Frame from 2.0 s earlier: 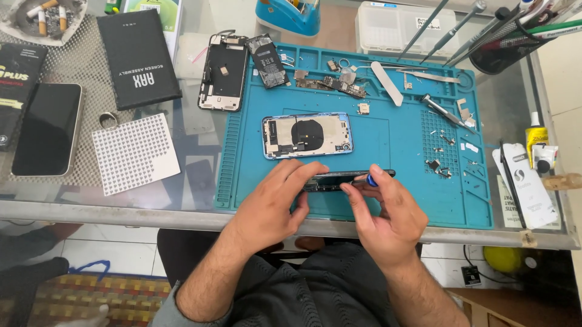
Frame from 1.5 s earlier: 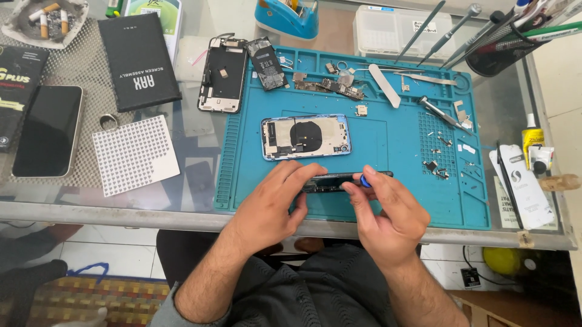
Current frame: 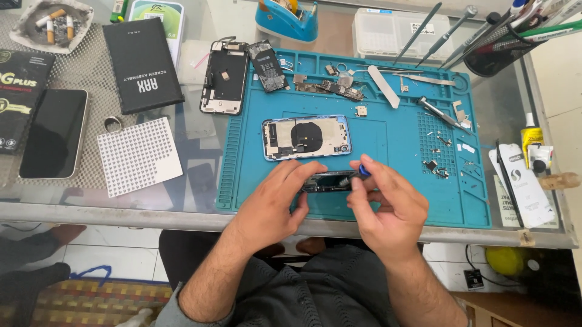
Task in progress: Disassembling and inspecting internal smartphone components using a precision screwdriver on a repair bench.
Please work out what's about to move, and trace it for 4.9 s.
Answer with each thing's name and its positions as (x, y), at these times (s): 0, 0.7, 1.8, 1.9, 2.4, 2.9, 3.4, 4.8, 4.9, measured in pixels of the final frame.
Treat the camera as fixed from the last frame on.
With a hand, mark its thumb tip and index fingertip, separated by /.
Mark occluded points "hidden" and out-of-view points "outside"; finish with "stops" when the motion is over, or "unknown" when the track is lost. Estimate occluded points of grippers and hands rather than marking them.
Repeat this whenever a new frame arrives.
blue-capped precision screwdriver: (356, 175) (354, 178) (429, 182) (423, 182) (425, 187) (473, 185) (489, 90) (436, 89) (436, 89)
right hand: (356, 180)/(364, 160) (362, 183)/(364, 162) (417, 186)/(425, 170) (410, 185)/(416, 171) (411, 189)/(420, 174) (451, 182)/(467, 171) (477, 102)/(480, 89) (425, 66)/(417, 59) (442, 64)/(427, 58)

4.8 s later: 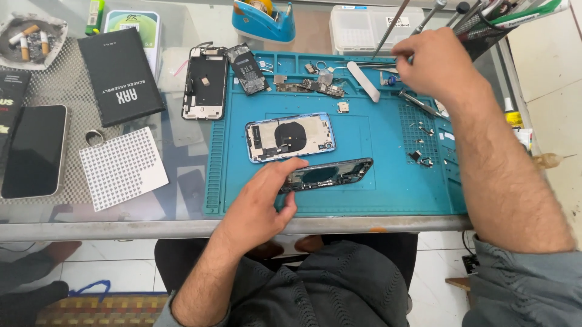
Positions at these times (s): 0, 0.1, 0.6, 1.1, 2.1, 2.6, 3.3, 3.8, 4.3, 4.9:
black tweezers: (489, 169) (489, 169) (489, 169) (495, 168) (357, 204) (345, 198) (339, 194) (339, 195) (389, 188) (396, 191)
right hand: (402, 58)/(395, 51) (419, 55)/(405, 50) (458, 64)/(455, 60) (488, 162)/(504, 167) (368, 214)/(353, 198) (356, 208)/(344, 189) (357, 213)/(342, 188) (362, 213)/(345, 193) (410, 204)/(393, 188) (408, 205)/(397, 187)

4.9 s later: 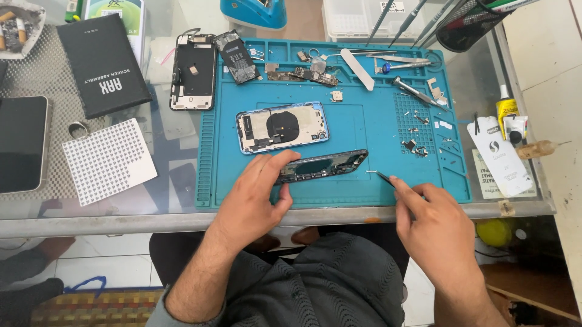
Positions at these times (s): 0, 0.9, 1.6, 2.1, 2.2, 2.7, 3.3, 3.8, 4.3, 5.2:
black phone housing: (320, 167) (143, 165) (146, 164) (149, 161) stops
blue phone housing: (282, 127) (282, 127) (282, 127) (282, 127) (282, 127) (283, 130) (313, 135) stops
black tweezers: (389, 181) (398, 183) (399, 184) (397, 179) (397, 180) (400, 182) (401, 183) (397, 182) (339, 161) (333, 159)
left hand: (284, 187)/(298, 156) (146, 206)/(105, 156) (142, 201)/(117, 152) (154, 195)/(95, 126) (198, 186)/(159, 112) (268, 158)/(252, 113) (277, 157)/(294, 118) (282, 159)/(300, 120) (282, 159)/(300, 116) (283, 160)/(300, 114)
right hand: (402, 196)/(391, 178) (402, 189)/(396, 176) (401, 189)/(395, 175) (398, 185)/(394, 170) (396, 183)/(393, 169) (397, 186)/(394, 171) (399, 188)/(395, 173) (396, 187)/(391, 175) (348, 168)/(342, 160) (354, 166)/(339, 162)

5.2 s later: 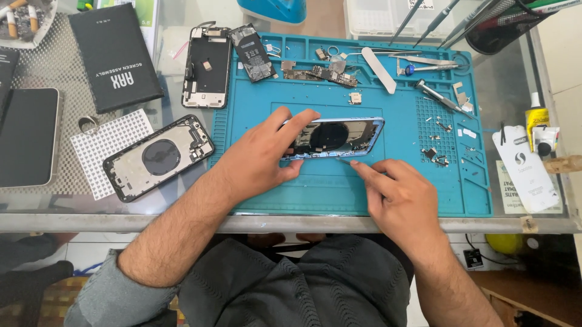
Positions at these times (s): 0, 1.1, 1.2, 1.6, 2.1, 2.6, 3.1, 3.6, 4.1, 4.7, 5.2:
right hand: (370, 172)/(354, 167) (368, 171)/(357, 166) (367, 172)/(356, 166) (373, 171)/(361, 166) (369, 165)/(360, 162) (366, 165)/(357, 163) (365, 162)/(355, 163) (362, 162)/(355, 162) (367, 163)/(357, 163) (365, 161)/(359, 159) (360, 160)/(358, 159)

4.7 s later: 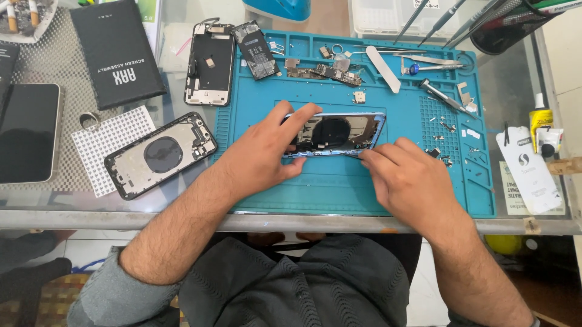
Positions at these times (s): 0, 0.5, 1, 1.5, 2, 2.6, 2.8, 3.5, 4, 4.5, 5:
black tweezers: (358, 159) (355, 157) (352, 158) (365, 169) (382, 181) (359, 263) (355, 260) (407, 181) (408, 183) (405, 182) (385, 166)
tiny silver metal pin: hidden hidden hidden hidden hidden (392, 180) (392, 180) (392, 180) (392, 180) (390, 178) (371, 165)
right hand: (369, 161)/(363, 159) (364, 160)/(362, 159) (365, 161)/(358, 158) (352, 173)/(345, 165) (368, 173)/(362, 172) (350, 252)/(338, 242) (340, 254)/(342, 248) (416, 188)/(407, 176) (420, 187)/(409, 178) (398, 181)/(397, 175) (383, 166)/(382, 162)

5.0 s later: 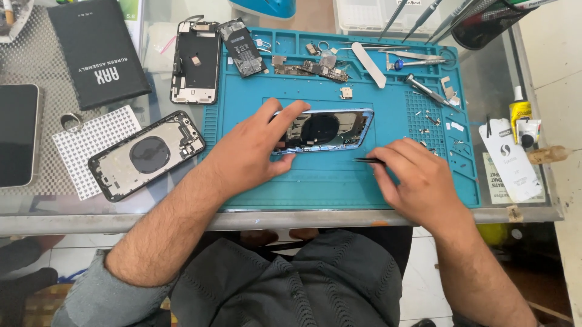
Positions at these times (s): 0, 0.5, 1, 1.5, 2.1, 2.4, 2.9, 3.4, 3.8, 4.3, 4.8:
black tweezers: (374, 161) (328, 151) (326, 154) (333, 153) (340, 158) (329, 158) (325, 156) (329, 162) (326, 165) (323, 163) (331, 160)
right hand: (372, 160)/(370, 157) (334, 150)/(335, 145) (335, 151)/(330, 145) (339, 150)/(334, 145) (345, 161)/(342, 154) (335, 157)/(333, 151) (329, 154)/(331, 150) (337, 158)/(332, 155) (337, 162)/(326, 158) (336, 160)/(323, 155) (345, 161)/(333, 152)

